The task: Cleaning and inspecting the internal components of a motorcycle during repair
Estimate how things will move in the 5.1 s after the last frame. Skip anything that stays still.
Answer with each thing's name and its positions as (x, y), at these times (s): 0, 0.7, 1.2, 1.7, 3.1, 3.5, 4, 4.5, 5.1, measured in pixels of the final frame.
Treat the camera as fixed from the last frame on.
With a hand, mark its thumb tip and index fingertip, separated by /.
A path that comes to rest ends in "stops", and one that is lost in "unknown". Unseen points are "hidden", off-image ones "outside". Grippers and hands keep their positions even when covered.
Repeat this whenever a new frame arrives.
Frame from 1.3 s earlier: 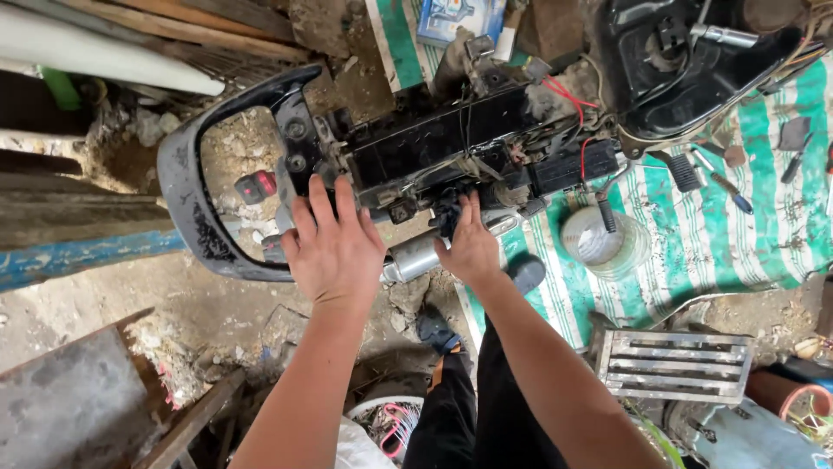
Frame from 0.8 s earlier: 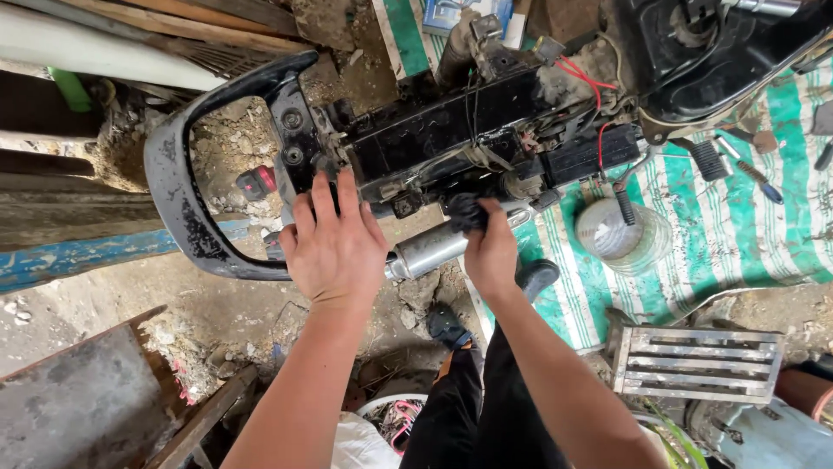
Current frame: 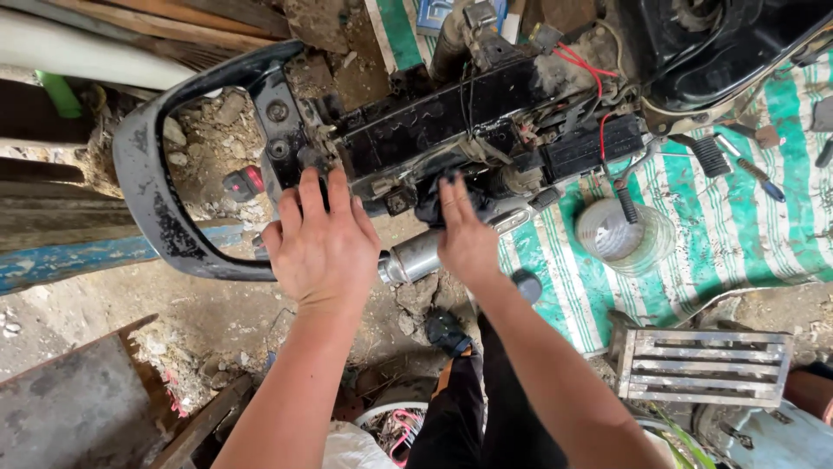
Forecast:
dark cleaning rag: (445, 199) (441, 186) (454, 199) (450, 199) (457, 185) (465, 177) (458, 191) (458, 177) (447, 180)
left hand: (354, 198)/(335, 171) (354, 195)/(336, 175) (352, 195)/(333, 174) (351, 196)/(333, 178) (356, 196)/(337, 181) (358, 199)/(339, 184) stops
right hand: (453, 237)/(442, 177) (448, 212)/(457, 154) (476, 232)/(483, 213) (451, 190)/(461, 207) (439, 212)/(446, 179) (433, 209)/(459, 161) (433, 228)/(456, 184) (435, 223)/(450, 167) (461, 194)/(429, 179)

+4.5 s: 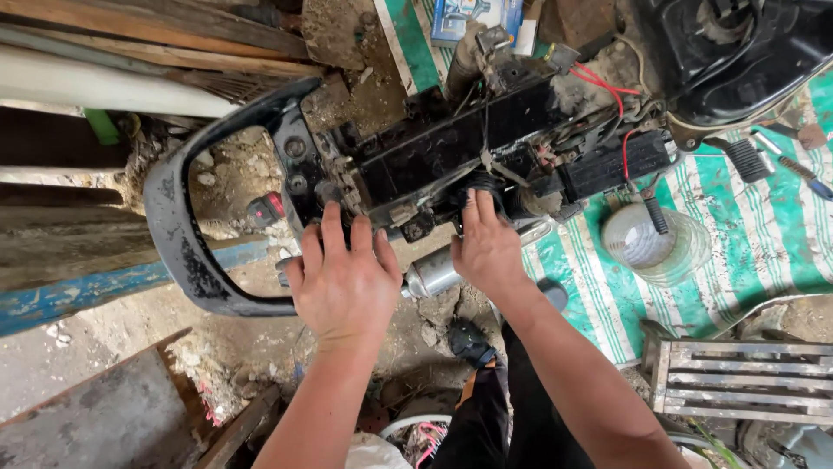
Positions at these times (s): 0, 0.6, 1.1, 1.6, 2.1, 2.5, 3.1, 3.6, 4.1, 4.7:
dark cleaning rag: (476, 195) (465, 200) (463, 197) (463, 195) (456, 200) (475, 230) (432, 253) (389, 245) (379, 220) (382, 232)
left hand: (376, 228)/(359, 218) (376, 226)/(359, 218) (371, 226)/(353, 216) (369, 223)/(352, 217) (368, 227)/(351, 218) (369, 226)/(353, 221) (366, 230)/(351, 226) (350, 255)/(354, 230) (351, 255)/(360, 237) (351, 252)/(361, 232)
right hand: (454, 242)/(468, 186) (480, 213)/(446, 199) (472, 231)/(458, 220) (461, 251)/(445, 221) (446, 235)/(441, 209) (482, 237)/(474, 229) (433, 274)/(437, 242) (401, 268)/(396, 253) (398, 265)/(382, 239) (400, 278)/(385, 247)

